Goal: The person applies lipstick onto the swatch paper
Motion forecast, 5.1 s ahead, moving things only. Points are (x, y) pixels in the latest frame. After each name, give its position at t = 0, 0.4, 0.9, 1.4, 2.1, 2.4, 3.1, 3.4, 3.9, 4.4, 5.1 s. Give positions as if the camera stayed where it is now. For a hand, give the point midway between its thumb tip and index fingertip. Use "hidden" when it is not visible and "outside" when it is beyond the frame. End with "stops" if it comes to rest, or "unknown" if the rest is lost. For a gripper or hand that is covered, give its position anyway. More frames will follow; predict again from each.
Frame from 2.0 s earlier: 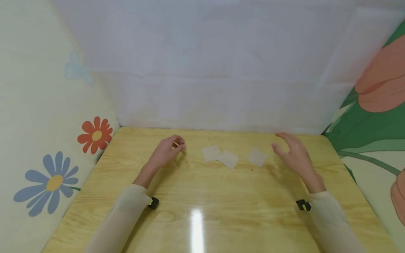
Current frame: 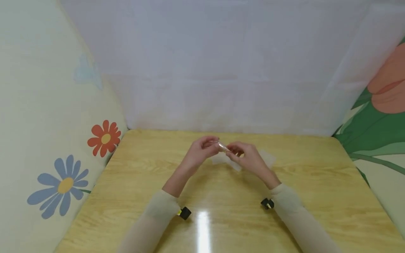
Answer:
gold lipstick tube with red tip: (223, 148) (223, 151) (222, 150) (221, 151) (225, 150) (227, 148) (233, 145) (235, 143) (236, 142) (238, 141) (240, 136)
clear lipstick cap: (217, 143) (215, 148) (215, 149) (214, 150) (210, 148) (202, 142) (190, 137) (182, 140) (179, 139) (182, 142) (183, 142)
left hand: (206, 141) (207, 147) (206, 147) (205, 147) (202, 146) (194, 138) (182, 133) (178, 135) (175, 138) (174, 140) (193, 134)
right hand: (213, 151) (212, 154) (211, 151) (210, 152) (215, 151) (217, 149) (222, 146) (224, 145) (226, 143) (228, 142) (230, 139)

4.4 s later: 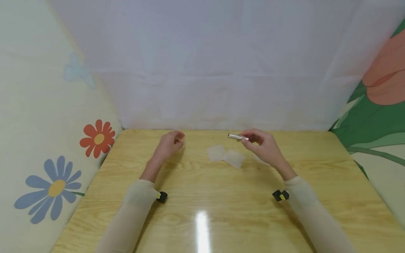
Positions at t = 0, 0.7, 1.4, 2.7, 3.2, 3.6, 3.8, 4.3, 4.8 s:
gold lipstick tube with red tip: (238, 137) (240, 132) (234, 142) (233, 142) (229, 140) (231, 141) (230, 140) (232, 139) (233, 137)
left hand: (171, 138) (191, 132) (214, 139) stops

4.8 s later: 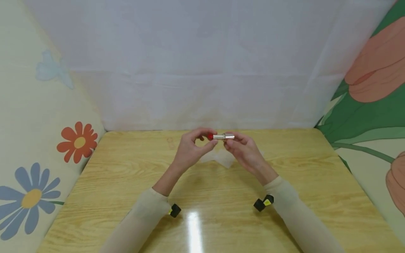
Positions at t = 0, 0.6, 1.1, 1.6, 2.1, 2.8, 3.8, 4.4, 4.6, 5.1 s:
gold lipstick tube with red tip: (222, 137) (244, 134) (258, 130) (268, 130) (261, 138) (256, 140) (255, 142) (257, 149) (258, 151) (262, 148)
left hand: (203, 138) (211, 138) (224, 140) (231, 146) (234, 148) stops
right hand: (213, 138) (235, 134) (247, 130) (255, 127) (248, 135) (242, 139) (242, 143) (245, 148) (246, 150) (248, 147)

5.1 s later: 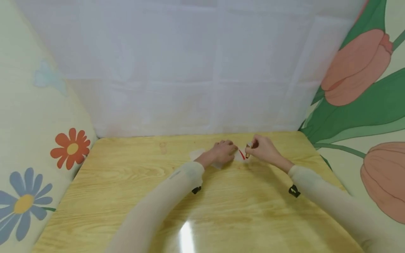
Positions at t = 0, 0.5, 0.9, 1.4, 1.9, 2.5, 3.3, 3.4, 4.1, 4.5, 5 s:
gold lipstick tube with red tip: (249, 149) (248, 146) (243, 144) (234, 142) (229, 143) (221, 143) (217, 147) (216, 147) (217, 148) (219, 152) (220, 158)
left hand: (223, 151) (212, 155) (204, 157) (201, 157) (199, 159) stops
right hand: (236, 148) (235, 146) (230, 144) (221, 143) (216, 143) (209, 144) (205, 147) (204, 148) (205, 149) (207, 153) (208, 158)

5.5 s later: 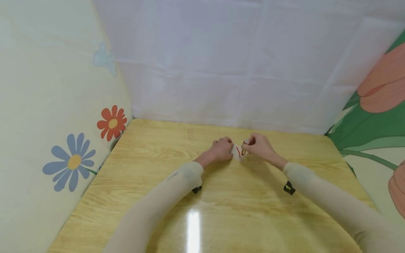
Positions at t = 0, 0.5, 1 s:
gold lipstick tube with red tip: (245, 147) (249, 137) (252, 133)
left hand: (220, 149) (220, 146) (210, 140)
right hand: (233, 145) (237, 136) (240, 131)

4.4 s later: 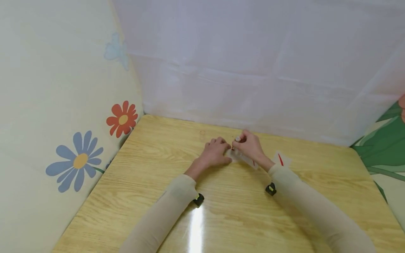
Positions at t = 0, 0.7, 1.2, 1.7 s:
gold lipstick tube with red tip: (236, 142) (237, 144) (238, 148) (241, 151)
right hand: (224, 142) (224, 144) (226, 148) (228, 151)

